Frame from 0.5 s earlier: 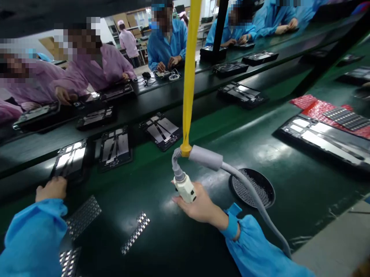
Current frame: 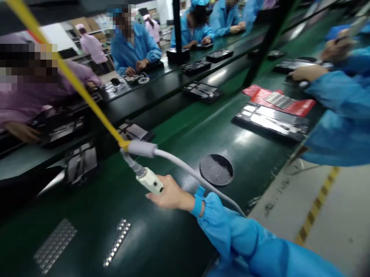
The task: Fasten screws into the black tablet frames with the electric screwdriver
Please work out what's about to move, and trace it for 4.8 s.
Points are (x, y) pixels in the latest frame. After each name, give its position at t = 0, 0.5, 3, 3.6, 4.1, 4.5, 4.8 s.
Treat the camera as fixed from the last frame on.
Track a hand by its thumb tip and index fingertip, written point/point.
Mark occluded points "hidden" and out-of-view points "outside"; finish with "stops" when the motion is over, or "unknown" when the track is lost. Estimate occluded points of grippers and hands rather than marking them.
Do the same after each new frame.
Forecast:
white electric screwdriver: (151, 182) (188, 144) (179, 153) (140, 181) (139, 181) (140, 183) (140, 186)
black tablet frame: (88, 195) (162, 207) (176, 206) stops
right hand: (148, 196)/(150, 190) (171, 161)/(174, 155) (148, 194)/(153, 174) (120, 216)/(129, 200) (125, 211)/(128, 199) (123, 216)/(127, 200) (121, 223)/(126, 198)

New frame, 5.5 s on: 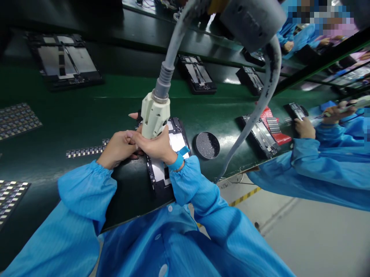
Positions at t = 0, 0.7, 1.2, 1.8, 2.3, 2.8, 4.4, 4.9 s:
white electric screwdriver: (154, 115) (166, 112) (166, 113) (169, 112) (155, 111) (151, 115) (225, 118) (213, 115)
black tablet frame: (166, 156) (165, 156) (166, 157) (166, 157) (165, 156) (165, 156) (187, 156) (187, 156)
left hand: (144, 144)/(145, 140) (146, 151)/(140, 147) (146, 151)/(142, 151) (148, 153)/(141, 152) (142, 146)/(141, 147) (144, 146)/(143, 146) unknown
right hand: (125, 133)/(130, 117) (130, 126)/(142, 130) (129, 127)/(133, 112) (130, 126)/(142, 134) (125, 129)/(129, 121) (122, 133)/(130, 129) (206, 121)/(206, 118) unknown

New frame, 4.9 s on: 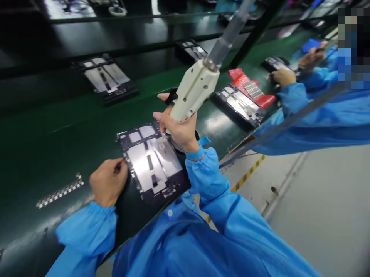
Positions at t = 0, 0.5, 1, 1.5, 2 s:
white electric screwdriver: (166, 108) (145, 110) (119, 113) (113, 119) (110, 120)
black tablet frame: (151, 163) (151, 163) (143, 167) stops
left hand: (120, 163)/(118, 161) (104, 186)/(110, 180) (167, 203)/(163, 185) stops

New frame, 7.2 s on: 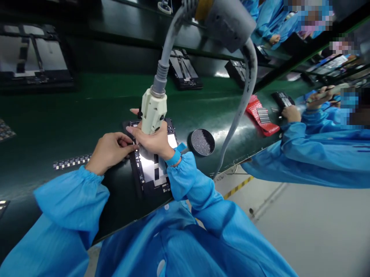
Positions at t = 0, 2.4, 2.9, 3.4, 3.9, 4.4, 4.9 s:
white electric screwdriver: (153, 112) (227, 114) (208, 113) (230, 104) (151, 102) (148, 105) (143, 110)
narrow strip of small parts: (72, 162) hidden hidden (79, 155) stops
right hand: (123, 125)/(132, 124) (204, 118)/(204, 114) (192, 121)/(194, 114) (196, 112)/(194, 111) (125, 120)/(134, 118) (117, 123)/(123, 117) (118, 130)/(122, 124)

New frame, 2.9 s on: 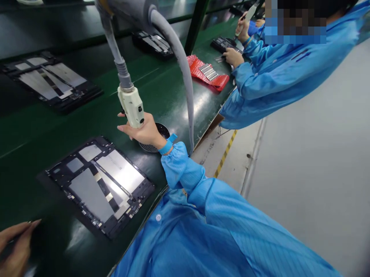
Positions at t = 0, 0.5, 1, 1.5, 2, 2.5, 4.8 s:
white electric screwdriver: (132, 106) (119, 90) (20, 142) outside (25, 156) outside (121, 103)
black tablet frame: (99, 185) (99, 185) (99, 185) (97, 188) (90, 188) (85, 193) hidden
right hand: (115, 127)/(118, 116) (71, 127)/(87, 121) outside/(17, 174) outside (2, 202)/(7, 189) outside (83, 133)/(91, 113)

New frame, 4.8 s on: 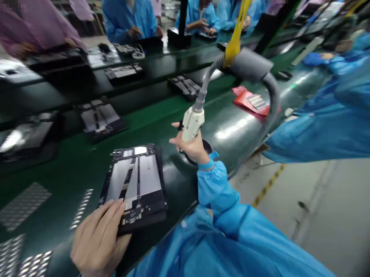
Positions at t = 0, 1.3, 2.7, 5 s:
white electric screwdriver: (192, 125) (207, 119) (118, 151) (195, 122)
black tablet frame: (135, 185) (157, 178) (153, 179) (159, 178)
left hand: (122, 220)/(121, 203) (125, 200)/(119, 191) (128, 176)/(130, 170) unknown
right hand: (166, 140)/(170, 127) (182, 131)/(185, 125) (95, 181)/(107, 168) (179, 134)/(181, 126)

